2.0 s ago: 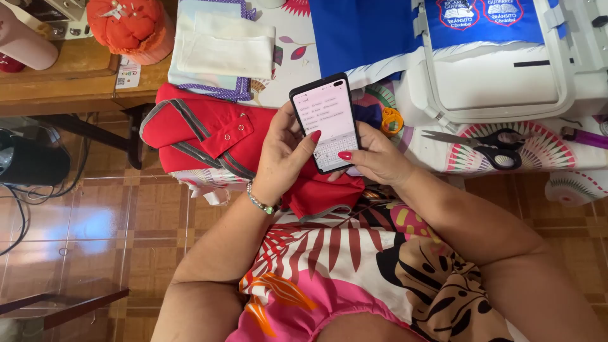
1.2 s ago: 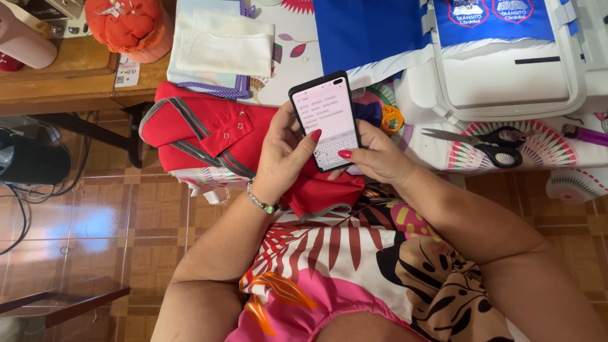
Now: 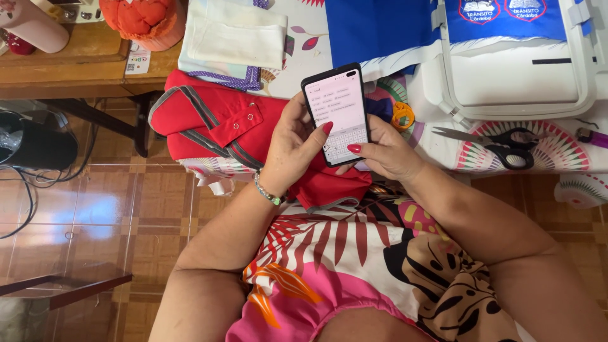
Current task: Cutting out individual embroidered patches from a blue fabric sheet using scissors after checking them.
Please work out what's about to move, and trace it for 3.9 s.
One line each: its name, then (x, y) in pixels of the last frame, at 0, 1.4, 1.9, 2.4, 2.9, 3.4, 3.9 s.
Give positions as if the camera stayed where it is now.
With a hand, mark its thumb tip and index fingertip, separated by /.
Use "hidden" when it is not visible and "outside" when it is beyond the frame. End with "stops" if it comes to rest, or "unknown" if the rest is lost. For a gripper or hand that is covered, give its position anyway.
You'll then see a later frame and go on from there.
black smartphone: (337, 115) (337, 116) (338, 116) (337, 116) (342, 111) (347, 98) (341, 103)
left hand: (330, 126)/(317, 86) (296, 90)/(302, 74) (303, 98)/(308, 79) (317, 104)/(313, 81) (291, 111)/(279, 77) (188, 127)/(174, 113) (204, 130)/(195, 118)
right hand: (351, 148)/(343, 122) (353, 148)/(343, 122) (352, 148)/(341, 121) (351, 149)/(341, 121) (357, 137)/(338, 116) (357, 136)/(338, 108) (352, 144)/(332, 111)

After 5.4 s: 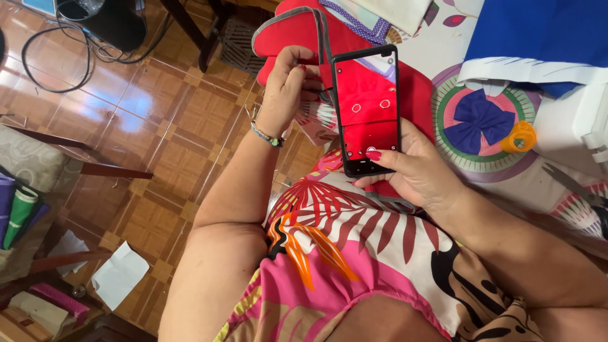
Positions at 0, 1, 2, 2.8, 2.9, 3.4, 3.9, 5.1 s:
black smartphone: (368, 112) (373, 110) (440, 86) (474, 14) (478, 8) (501, 17) (507, 27) (504, 26)
left hand: (300, 72)/(312, 60) (299, 73)/(311, 61) (304, 73)/(312, 63) outside outside outside (477, 3)/(461, 12) (491, 2)/(472, 17)
right hand: (370, 153)/(366, 122) (377, 153)/(375, 121) (440, 142)/(436, 95) (501, 46)/(456, 31) (489, 44)/(466, 24) (497, 64)/(481, 31) (564, 40)/(486, 31) (557, 34)/(496, 47)

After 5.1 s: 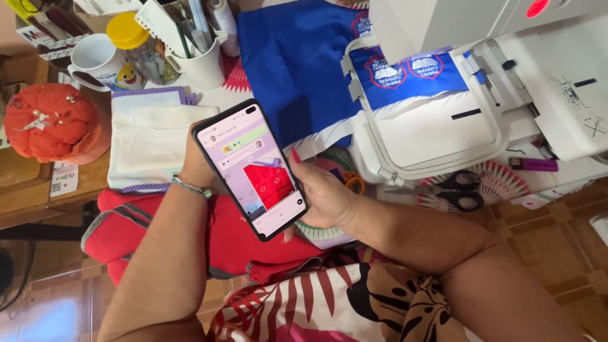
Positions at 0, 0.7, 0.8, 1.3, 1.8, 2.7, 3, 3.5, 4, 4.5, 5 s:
black smartphone: (251, 170) (248, 190) (248, 190) (248, 191) (251, 185) stops
left hand: (254, 123)/(251, 136) (248, 121)/(248, 139) (248, 119)/(245, 137) (253, 118)/(249, 133) (257, 127)/(245, 136) (260, 126)/(247, 139) (255, 134)/(244, 142) (255, 137)/(241, 143) (263, 131)/(247, 141) (264, 132)/(249, 138) (265, 134)/(246, 144)
right hand: (291, 151)/(259, 184) (286, 164)/(281, 206) (282, 162)/(278, 204) (280, 162)/(278, 206) (285, 166)/(253, 177) (278, 154)/(251, 179) (280, 156)/(255, 177) (290, 158)/(257, 169) (278, 154)/(256, 175) stops

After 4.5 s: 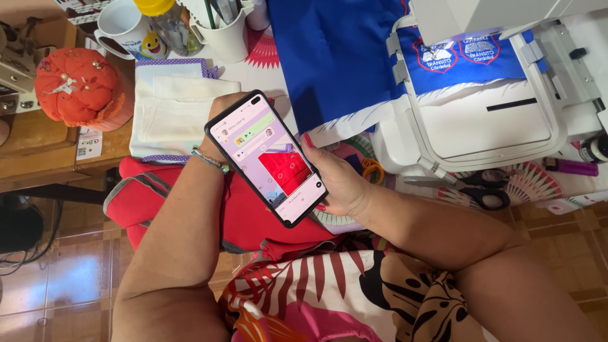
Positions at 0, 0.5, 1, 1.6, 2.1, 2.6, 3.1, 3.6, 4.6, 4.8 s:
left hand: (283, 110)/(267, 115) (284, 112)/(264, 121) (274, 114)/(260, 114) stops

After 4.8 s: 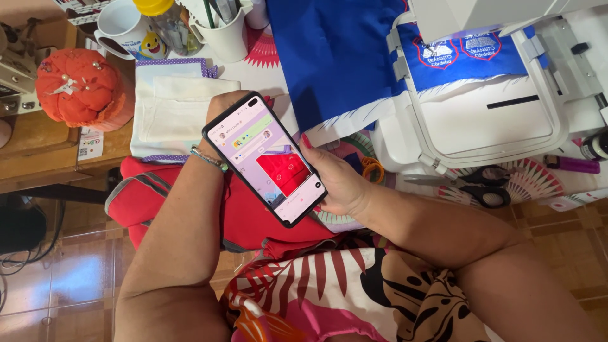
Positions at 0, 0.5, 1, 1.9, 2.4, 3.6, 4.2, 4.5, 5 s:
black smartphone: (265, 160) (265, 159) (264, 160) (264, 160) (272, 148) (303, 109) (298, 105) (297, 109) (284, 116)
left hand: (274, 113)/(260, 111) (271, 113)/(260, 110) (274, 116)/(264, 109) (276, 116)/(262, 115) (267, 114)/(249, 118) (227, 87)/(267, 112) (224, 100)/(264, 109) (229, 74)/(234, 49) (273, 103)/(258, 121)
right hand: (300, 141)/(273, 153) (297, 137)/(271, 152) (295, 134)/(270, 152) (295, 136)/(270, 151) (302, 131)/(274, 144) (333, 107)/(318, 104) (329, 105)/(309, 107) (329, 108)/(306, 109) (324, 103)/(300, 118)

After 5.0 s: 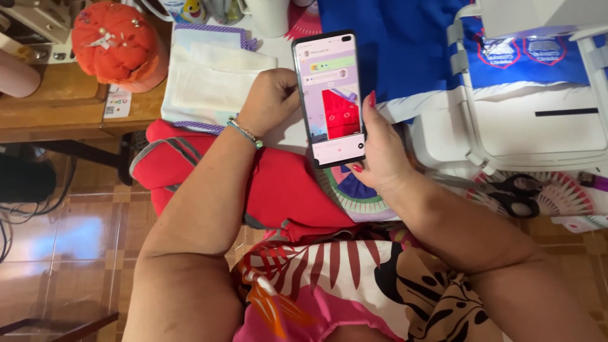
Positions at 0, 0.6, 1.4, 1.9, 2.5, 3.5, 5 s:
black smartphone: (330, 99) (328, 89) (319, 94) (330, 81) (317, 78) (313, 80) (319, 85)
left hand: (310, 86)/(292, 102) (297, 87)/(281, 94) (306, 85)/(290, 95) (284, 63)/(298, 80) (283, 63)/(303, 57) (276, 61)/(290, 74) (295, 75)/(298, 90)
right hand: (375, 91)/(345, 103) (362, 104)/(318, 105) (331, 149)/(318, 101) (346, 95)/(334, 84) (322, 130)/(321, 83) (316, 131)/(315, 89) (332, 108)/(322, 97)

